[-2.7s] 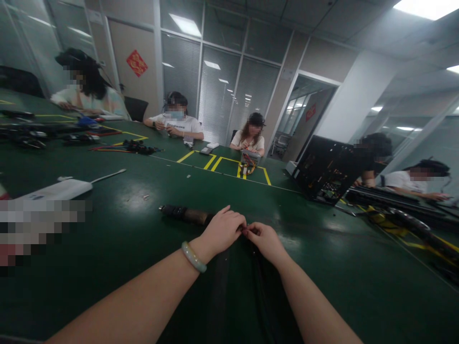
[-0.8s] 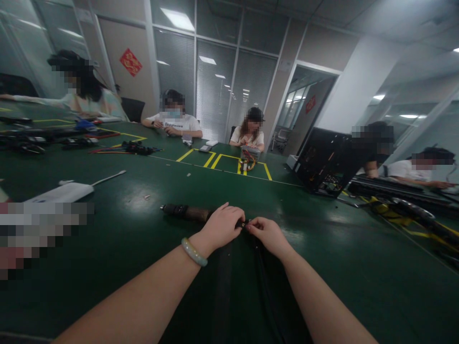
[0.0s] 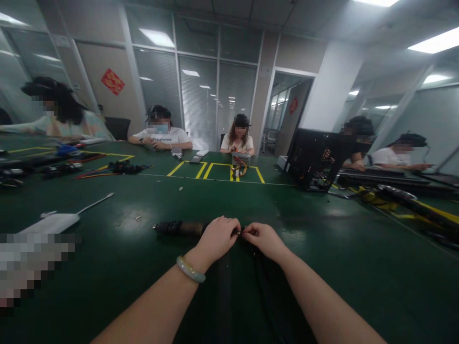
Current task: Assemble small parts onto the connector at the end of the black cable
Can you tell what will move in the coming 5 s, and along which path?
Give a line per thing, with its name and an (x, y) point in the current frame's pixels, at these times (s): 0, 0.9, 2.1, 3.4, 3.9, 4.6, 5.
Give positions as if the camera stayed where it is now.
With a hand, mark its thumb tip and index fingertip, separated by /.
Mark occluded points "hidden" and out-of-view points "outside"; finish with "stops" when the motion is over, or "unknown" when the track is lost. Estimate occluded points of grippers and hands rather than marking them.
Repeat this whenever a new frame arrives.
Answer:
black and brown cylindrical tool with black cable: (195, 229) (196, 230) (196, 228) (190, 241) (182, 281) (189, 257) (191, 250)
left hand: (237, 234)/(240, 232) (237, 234)/(239, 231) (239, 233)/(239, 232) (238, 245)/(237, 244) (244, 296)/(245, 292) (244, 268)/(244, 261) (241, 257)/(243, 253)
right hand: (245, 235)/(244, 237) (245, 236)/(243, 236) (246, 234)/(243, 236) (245, 245)/(243, 247) (255, 294)/(252, 298) (250, 266)/(249, 270) (250, 258)/(247, 259)

